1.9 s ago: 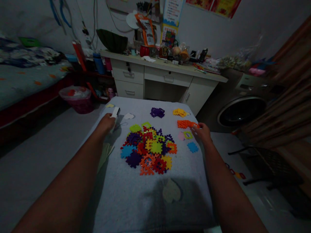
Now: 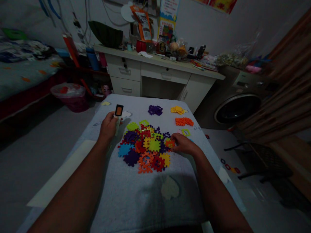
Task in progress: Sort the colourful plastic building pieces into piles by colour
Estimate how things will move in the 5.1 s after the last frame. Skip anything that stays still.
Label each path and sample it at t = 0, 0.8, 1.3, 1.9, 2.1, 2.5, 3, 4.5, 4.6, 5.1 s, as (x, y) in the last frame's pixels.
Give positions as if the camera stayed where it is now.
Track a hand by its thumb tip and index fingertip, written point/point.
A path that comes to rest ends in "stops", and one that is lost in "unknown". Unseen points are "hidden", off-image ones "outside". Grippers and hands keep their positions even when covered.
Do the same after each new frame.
white remote control: (117, 119) (108, 119) (103, 119) (104, 122) (102, 124) (99, 121) stops
orange plastic gear piece: (170, 144) (185, 123) (186, 118) hidden hidden hidden hidden hidden hidden hidden
lime green open-frame piece: (158, 136) (158, 136) (158, 136) (158, 136) (158, 136) (159, 136) (159, 135) (186, 132) (186, 132) (189, 133)
left hand: (119, 117)/(119, 114) (109, 118)/(109, 118) (107, 122)/(102, 118) (106, 127)/(101, 122) (104, 129)/(98, 125) (101, 127)/(96, 121) (125, 122)/(122, 115) (133, 134)/(132, 130) stops
right hand: (173, 149)/(173, 143) (186, 124)/(188, 123) (188, 118)/(188, 118) (185, 123)/(182, 121) (177, 126)/(176, 124) (162, 137)/(161, 135) (163, 137)/(162, 134) (183, 134)/(185, 128) (183, 134)/(184, 129) (188, 142)/(191, 138)

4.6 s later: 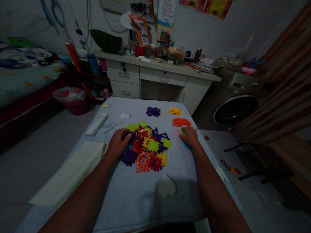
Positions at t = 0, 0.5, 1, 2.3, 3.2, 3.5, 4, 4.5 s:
lime green rounded piece: (167, 143) (167, 143) (167, 143) (166, 142) (189, 133) stops
right hand: (180, 135)/(181, 130) (185, 143)/(188, 138) (188, 145)/(190, 139) (170, 146)/(169, 141) (193, 133)/(192, 132) (193, 134)/(192, 132) (167, 138)/(166, 134) (171, 135)/(169, 132)

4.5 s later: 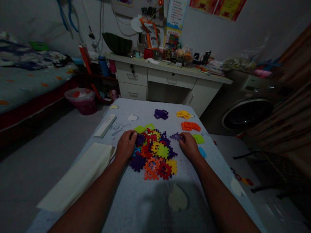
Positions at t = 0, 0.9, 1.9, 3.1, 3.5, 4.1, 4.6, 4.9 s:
purple triangular piece: (176, 137) (154, 113) (150, 114) stops
purple plastic piece: hidden (163, 135) (164, 134) (161, 115) stops
right hand: (180, 140)/(179, 136) (158, 117)/(155, 117) (169, 135)/(165, 134) (163, 118)/(163, 117) (163, 120)/(160, 118) (160, 124)/(157, 121) (160, 132)/(157, 131) (161, 130)/(161, 127)

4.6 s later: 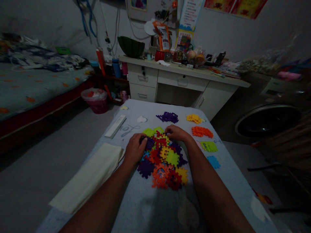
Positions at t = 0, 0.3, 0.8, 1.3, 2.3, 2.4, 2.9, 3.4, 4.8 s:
purple plastic piece: (167, 135) (167, 132) (176, 118) (174, 118) (175, 120) (175, 120) (175, 120) hidden hidden
purple plastic piece: hidden hidden (176, 147) (176, 147) (176, 146) (176, 146) (177, 146) (169, 116) (169, 116)
right hand: (169, 136)/(166, 135) (171, 134)/(170, 130) (180, 121)/(182, 120) (177, 123)/(176, 121) (175, 144)/(175, 143) (176, 144)/(175, 142) (180, 142)/(179, 141) (174, 118)/(173, 117) (168, 130)/(164, 126)

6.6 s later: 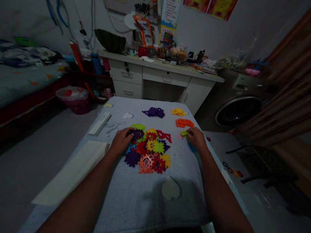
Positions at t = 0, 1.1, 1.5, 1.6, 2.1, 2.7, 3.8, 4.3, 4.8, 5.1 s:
red triangular piece: (168, 137) (168, 137) (172, 136) (177, 137) (194, 161) stops
red square frame piece: (160, 135) (160, 135) (160, 135) (160, 135) (160, 135) (160, 135) (171, 131) (204, 158) (203, 159) (203, 160)
right hand: (189, 134)/(186, 133) (170, 141)/(168, 139) (177, 137)/(174, 137) (181, 136)/(179, 135) (199, 158)/(197, 159) (198, 154)/(197, 155) (168, 136)/(169, 128) (201, 164)/(199, 154) (200, 164)/(199, 155) (187, 151)/(185, 146)

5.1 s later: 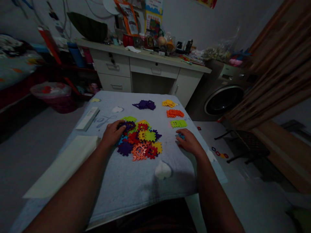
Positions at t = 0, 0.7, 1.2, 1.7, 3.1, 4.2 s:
lime green square piece: (150, 136) (150, 136) (150, 136) (153, 132) (179, 122) (179, 122)
yellow square window piece: (143, 135) (143, 135) (143, 135) (143, 135) (143, 135) (153, 120)
right hand: (177, 138)/(175, 134) (180, 134)/(183, 130) (165, 134)/(165, 129) (156, 134)/(153, 133) (156, 127)/(156, 125) (157, 119)/(156, 119)

